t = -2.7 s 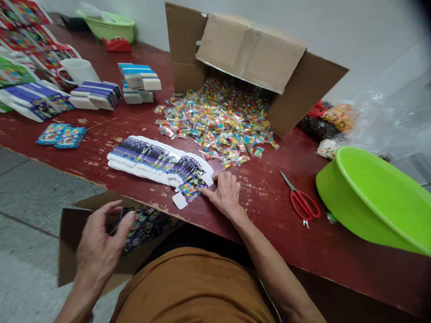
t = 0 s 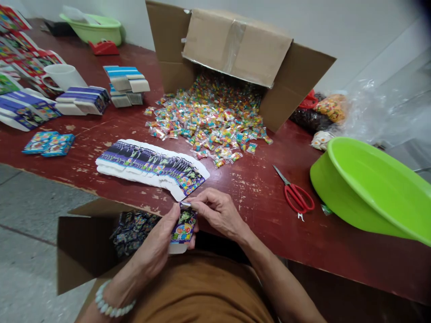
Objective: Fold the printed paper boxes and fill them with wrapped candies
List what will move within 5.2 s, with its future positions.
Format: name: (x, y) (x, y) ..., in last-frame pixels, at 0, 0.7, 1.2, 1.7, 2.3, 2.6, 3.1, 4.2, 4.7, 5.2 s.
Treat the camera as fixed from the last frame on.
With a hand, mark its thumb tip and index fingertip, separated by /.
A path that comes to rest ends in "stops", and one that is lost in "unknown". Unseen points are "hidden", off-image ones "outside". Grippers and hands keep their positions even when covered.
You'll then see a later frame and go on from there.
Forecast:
purple printed paper box: (183, 226) (182, 227) (179, 247) (181, 232) (184, 214) (190, 227) (183, 231) (173, 237) (164, 234) hidden
colorful wrapped candy: hidden hidden hidden (226, 159) (204, 193) (193, 210) hidden hidden hidden hidden
left hand: (183, 203)/(195, 217) (186, 205)/(195, 219) (181, 229)/(185, 220) unknown
right hand: (189, 207)/(189, 209) (191, 207)/(193, 210) (208, 172)/(207, 168) (230, 163)/(228, 160) (210, 190)/(209, 188) (201, 206)/(198, 209) (188, 213)/(188, 202) (178, 214)/(181, 217) (170, 226)/(166, 221) (195, 184)/(206, 173)

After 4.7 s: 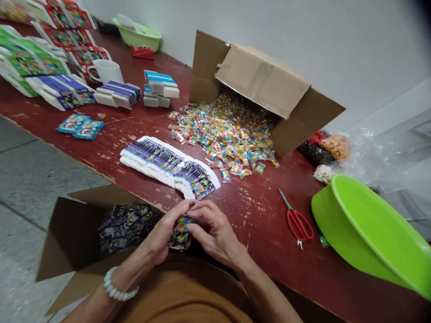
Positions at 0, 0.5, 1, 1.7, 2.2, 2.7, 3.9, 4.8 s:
purple printed paper box: (203, 188) (202, 188) (204, 221) (196, 234) (193, 231) (200, 237) (195, 236) (192, 229)
left hand: (193, 204)/(200, 205) (140, 205)/(135, 189) (202, 222)/(208, 216) (208, 237)/(210, 239) (207, 245)/(206, 243) (214, 255)/(210, 237) (200, 218)/(199, 216) (197, 209)/(205, 215)
right hand: (188, 226)/(184, 221) (206, 191)/(217, 182) (219, 198)/(217, 199) (205, 220)/(211, 194) (202, 231)/(204, 232) (202, 255)/(203, 228) (203, 213)/(207, 211) (203, 209)/(202, 211)

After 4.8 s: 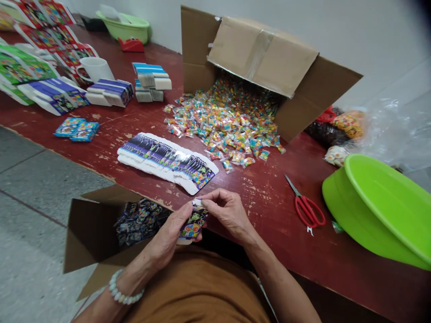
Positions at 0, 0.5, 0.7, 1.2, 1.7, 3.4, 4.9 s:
purple printed paper box: (193, 223) (193, 229) (179, 242) (155, 236) (180, 233) hidden hidden
purple printed paper box: (202, 178) (202, 178) (202, 178) (202, 178) (202, 178) (202, 179) (196, 212)
colorful wrapped candy: (228, 166) (228, 166) (228, 165) (221, 185) hidden hidden hidden
left hand: (195, 203)/(206, 208) (196, 212)/(198, 202) (185, 230)/(183, 225) (163, 234)/(164, 232) (188, 212)/(192, 214) (154, 201)/(150, 190) (193, 210)/(187, 191)
right hand: (201, 202)/(201, 204) (206, 195)/(203, 199) (225, 168)/(231, 166) (227, 183)/(223, 181) (198, 205)/(193, 200) (203, 178)/(214, 167) (202, 201)/(204, 193)

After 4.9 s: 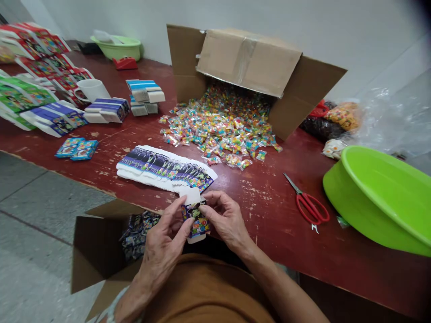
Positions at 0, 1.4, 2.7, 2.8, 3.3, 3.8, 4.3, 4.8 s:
purple printed paper box: (197, 220) (191, 234) (179, 237) (187, 234) (183, 243) (181, 241) (176, 238) (155, 234)
left hand: (193, 218)/(186, 199) (192, 209)/(207, 221) (186, 238)/(190, 224) (191, 241)/(196, 227) (190, 217)/(197, 222) (177, 206)/(199, 206) (177, 208)/(193, 204) (155, 212)/(162, 203)
right hand: (200, 208)/(203, 201) (196, 213)/(201, 214) (199, 214)/(191, 211) (194, 220)/(191, 209) (191, 227)/(190, 211) (188, 221)/(191, 223) (178, 235)/(182, 219) (189, 207)/(190, 192)

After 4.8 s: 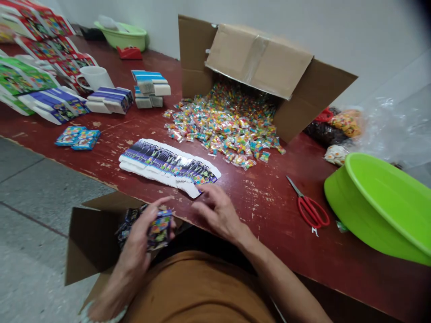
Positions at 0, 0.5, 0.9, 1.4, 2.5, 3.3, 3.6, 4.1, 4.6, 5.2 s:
purple printed paper box: (205, 179) (202, 183) (201, 227) (196, 219) (200, 229) (199, 227) (195, 232) (191, 231) (162, 265) (190, 230)
right hand: (194, 203)/(194, 188) (209, 178)/(218, 171) (211, 195)/(208, 194) (205, 210)/(201, 204) (207, 209)/(207, 210) (206, 210)/(205, 214) (202, 210)/(200, 213) (201, 208)/(192, 201) (248, 165)/(252, 161) (198, 217)/(197, 218)

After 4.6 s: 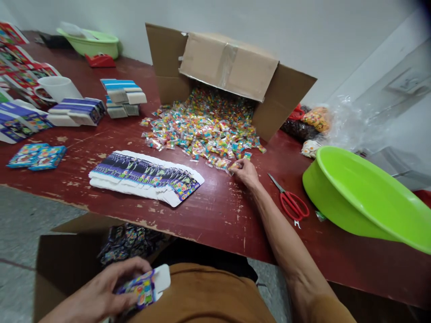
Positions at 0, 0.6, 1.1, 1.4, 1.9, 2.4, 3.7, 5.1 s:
purple printed paper box: (140, 291) (168, 247) (165, 257) (164, 256) (157, 258) hidden hidden hidden
purple printed paper box: (186, 188) (186, 188) (186, 188) (186, 188) (186, 188) (185, 191) (181, 227) (172, 242)
left hand: (144, 293)/(145, 278) (179, 243)/(179, 230) (169, 224)/(175, 227) (156, 217)/(179, 219) (166, 223)/(176, 217) (90, 231)/(90, 218) (184, 228)/(163, 205) (172, 218)/(187, 229)
right hand: (231, 169)/(235, 164) (176, 231)/(176, 233) (176, 237)/(173, 239) (173, 238)/(174, 238) (165, 250)/(162, 250) (190, 189)/(201, 178) (185, 213)/(191, 202) (178, 220)/(181, 221)

